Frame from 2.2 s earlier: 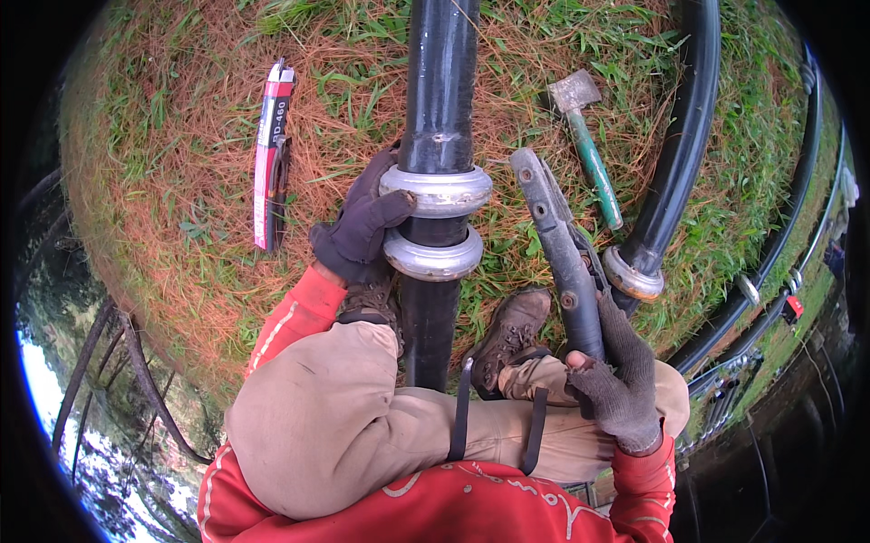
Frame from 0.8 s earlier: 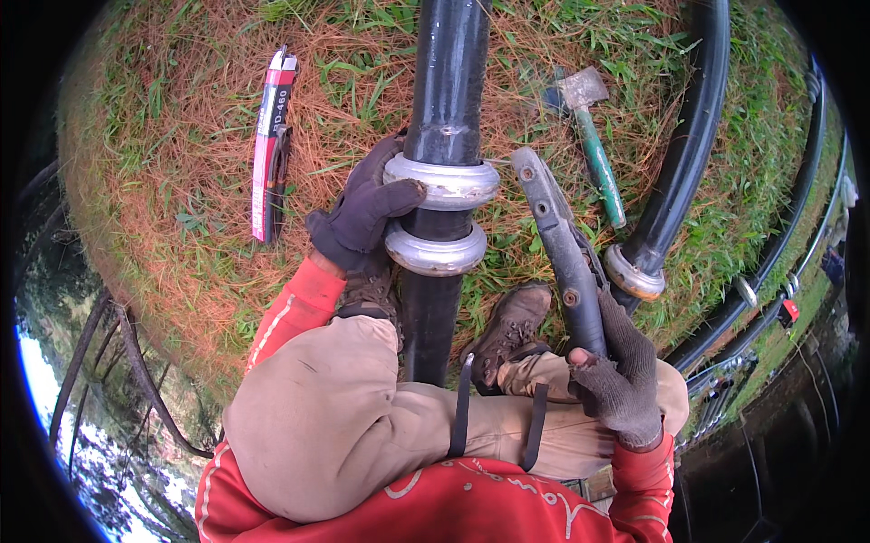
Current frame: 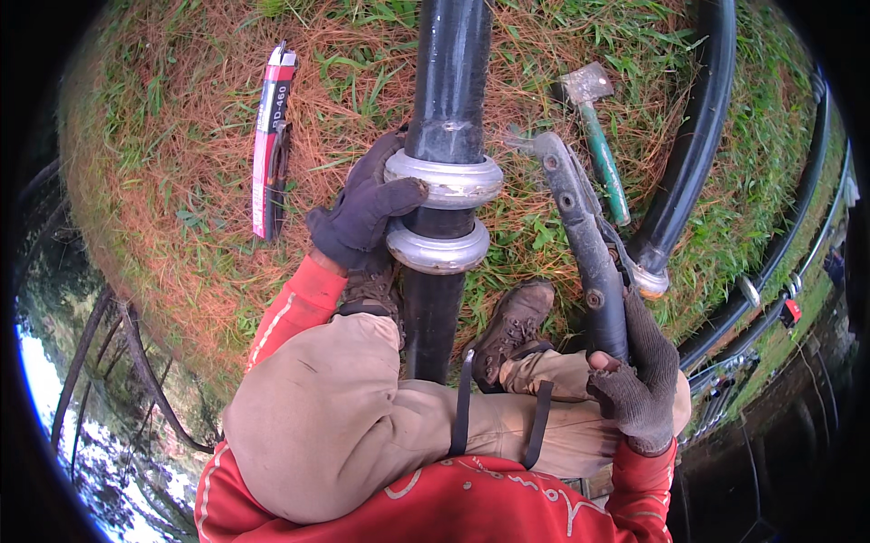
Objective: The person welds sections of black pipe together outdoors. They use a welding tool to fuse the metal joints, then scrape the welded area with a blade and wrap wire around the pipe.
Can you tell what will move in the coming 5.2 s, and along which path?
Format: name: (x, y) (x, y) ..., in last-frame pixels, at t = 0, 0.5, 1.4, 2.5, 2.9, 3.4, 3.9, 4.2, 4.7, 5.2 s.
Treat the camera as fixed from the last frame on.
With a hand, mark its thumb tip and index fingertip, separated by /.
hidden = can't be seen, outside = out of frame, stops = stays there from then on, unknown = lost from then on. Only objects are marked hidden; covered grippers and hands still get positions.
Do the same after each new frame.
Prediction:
black welding electrode holder: (590, 254) (574, 258) (573, 258) (577, 253) (571, 256) (569, 257) (585, 248) (573, 254) stops
right hand: (593, 363)/(618, 290) (580, 359)/(601, 303) (581, 359)/(595, 306) (581, 354)/(602, 299) (578, 356)/(599, 302) (575, 359)/(596, 305) (586, 352)/(612, 286) (578, 355)/(603, 297) (575, 359)/(605, 288) (575, 359)/(602, 290)

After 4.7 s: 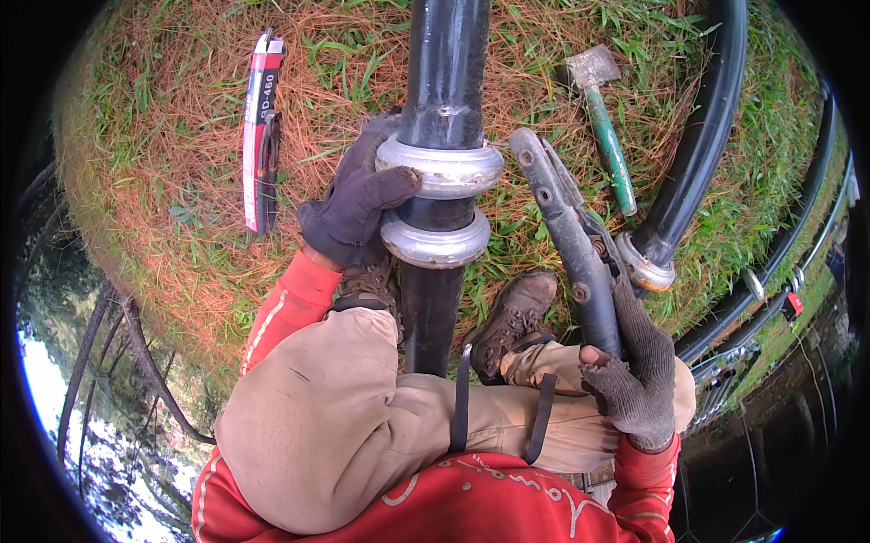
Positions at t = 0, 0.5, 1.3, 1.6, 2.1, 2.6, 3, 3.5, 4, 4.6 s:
black welding electrode holder: (574, 248) (572, 248) (575, 247) (572, 248) (572, 248) (575, 246) (570, 246) (567, 247) (582, 252) (595, 237)
right hand: (580, 359)/(612, 283) (580, 358)/(608, 285) (582, 357)/(610, 280) (581, 359)/(609, 280) (581, 358)/(608, 282) (580, 355)/(609, 278) (578, 356)/(606, 279) (578, 357)/(605, 278) (596, 354)/(596, 297) (597, 353)/(628, 281)

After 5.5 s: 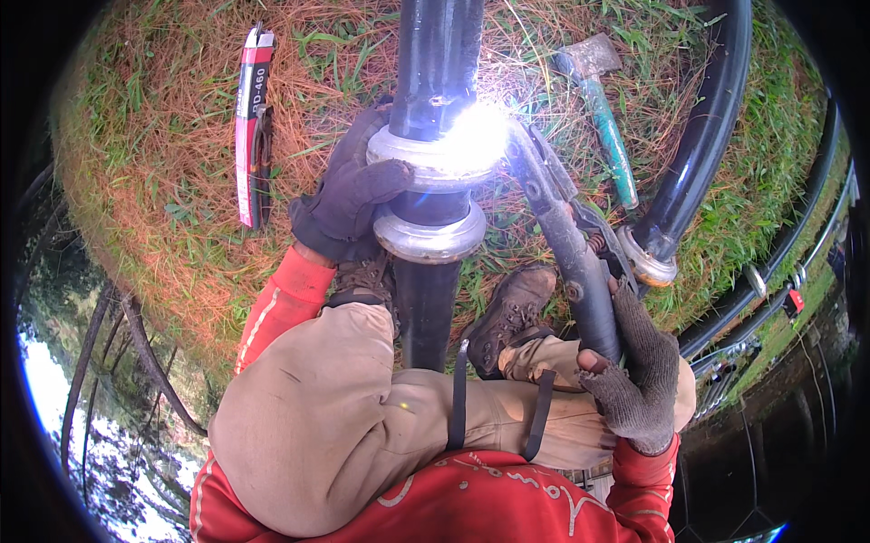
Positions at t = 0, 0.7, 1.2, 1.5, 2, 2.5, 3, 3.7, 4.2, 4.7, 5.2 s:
black welding electrode holder: (570, 244) (579, 236) (567, 244) (568, 245) (594, 226) (576, 237) (581, 230) (568, 231) (615, 214) (563, 242) (614, 222)
silver metal collar ring: (434, 163) (434, 164) (434, 163) (433, 164) (434, 163) (433, 162) (431, 163) (431, 165) (432, 163) (431, 184) (434, 170)
right hand: (578, 363)/(608, 281) (586, 355)/(615, 274) (580, 360)/(612, 277) (576, 360)/(609, 278) (595, 351)/(631, 270) (585, 356)/(614, 276) (586, 341)/(619, 262) (599, 324)/(627, 250) (605, 331)/(633, 250) (587, 335)/(602, 260) (616, 311)/(644, 242)

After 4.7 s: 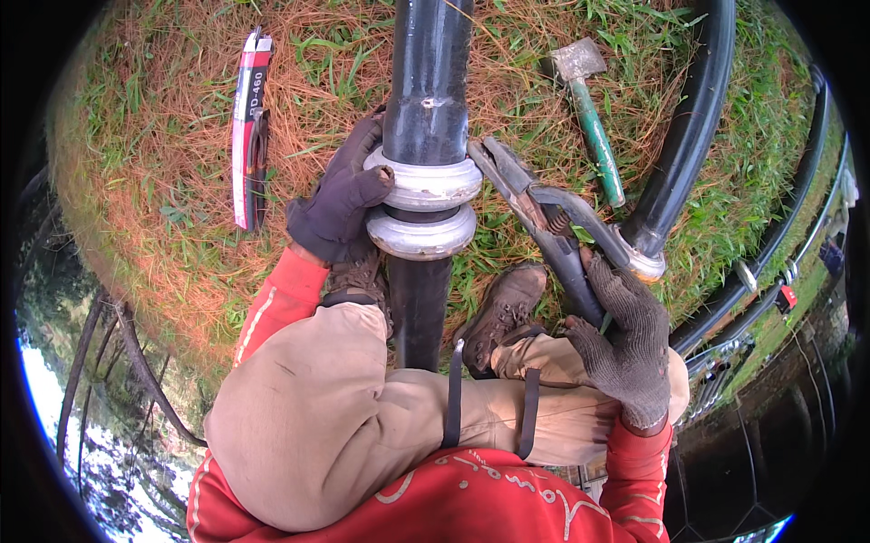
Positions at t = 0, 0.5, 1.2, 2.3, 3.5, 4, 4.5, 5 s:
black welding electrode holder: (551, 238) (600, 218) (578, 251) (611, 211) (581, 217) (578, 216) (579, 213) (572, 229)
silver metal collar ring: (423, 183) (425, 170) (426, 173) (425, 164) stops
left hand: (392, 174)/(403, 109) (383, 169)/(404, 117) (376, 167)/(408, 124) (396, 180)/(402, 114) (412, 173)/(397, 110) (412, 175)/(406, 107) (385, 164)/(414, 102) (386, 164)/(413, 101)
right hand: (577, 328)/(589, 254) (605, 304)/(630, 237) (594, 324)/(610, 261) (612, 314)/(649, 244) (601, 342)/(625, 268) (599, 337)/(624, 264) (597, 335)/(622, 262) (597, 359)/(615, 282)

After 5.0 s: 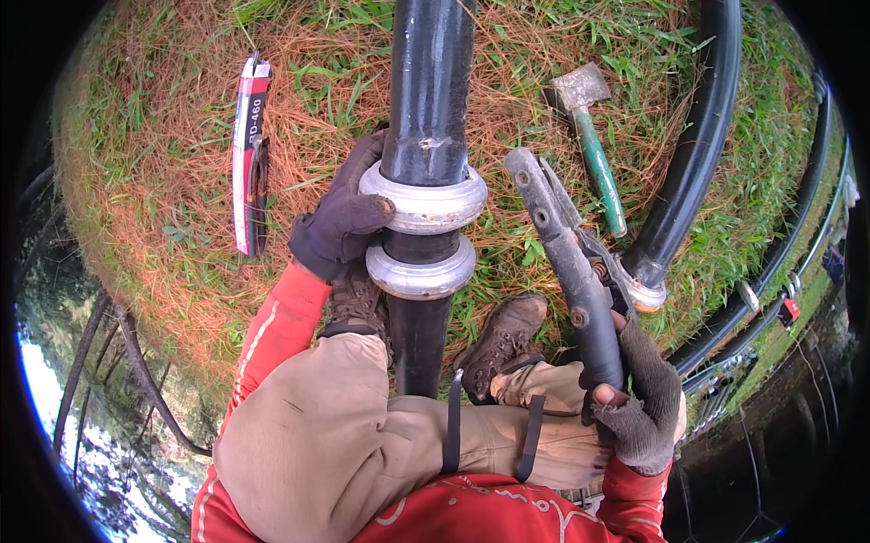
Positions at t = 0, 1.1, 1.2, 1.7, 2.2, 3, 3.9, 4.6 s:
black welding electrode holder: (571, 267) (551, 273) (552, 273) (573, 263) (562, 271) (605, 241) (644, 212) (645, 203)
right hand: (591, 398)/(614, 319) (577, 398)/(600, 320) (578, 398)/(600, 320) (590, 397)/(609, 316) (585, 396)/(604, 321) (610, 380)/(634, 304) (659, 326)/(669, 271) (652, 306)/(657, 239)

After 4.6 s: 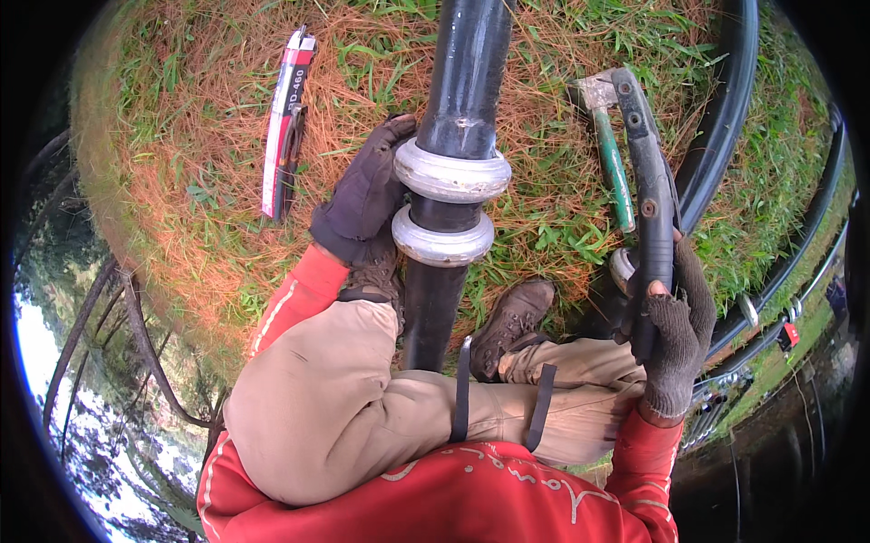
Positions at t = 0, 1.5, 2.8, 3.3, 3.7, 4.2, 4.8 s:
black welding electrode holder: (652, 197) (628, 239) (563, 250) (556, 247) (557, 247) (577, 233) (556, 244)
silver metal collar ring: (453, 174) (460, 158) (456, 168) stops
left hand: (426, 181)/(428, 123) (392, 147)/(418, 124) (395, 150)/(418, 129) (392, 148)/(419, 130) (397, 152)/(417, 131) stops
right hand: (653, 288)/(662, 232) (638, 337)/(647, 268) (595, 370)/(612, 286) (588, 366)/(603, 289) (585, 363)/(603, 285) (595, 362)/(618, 275) (587, 364)/(606, 283)

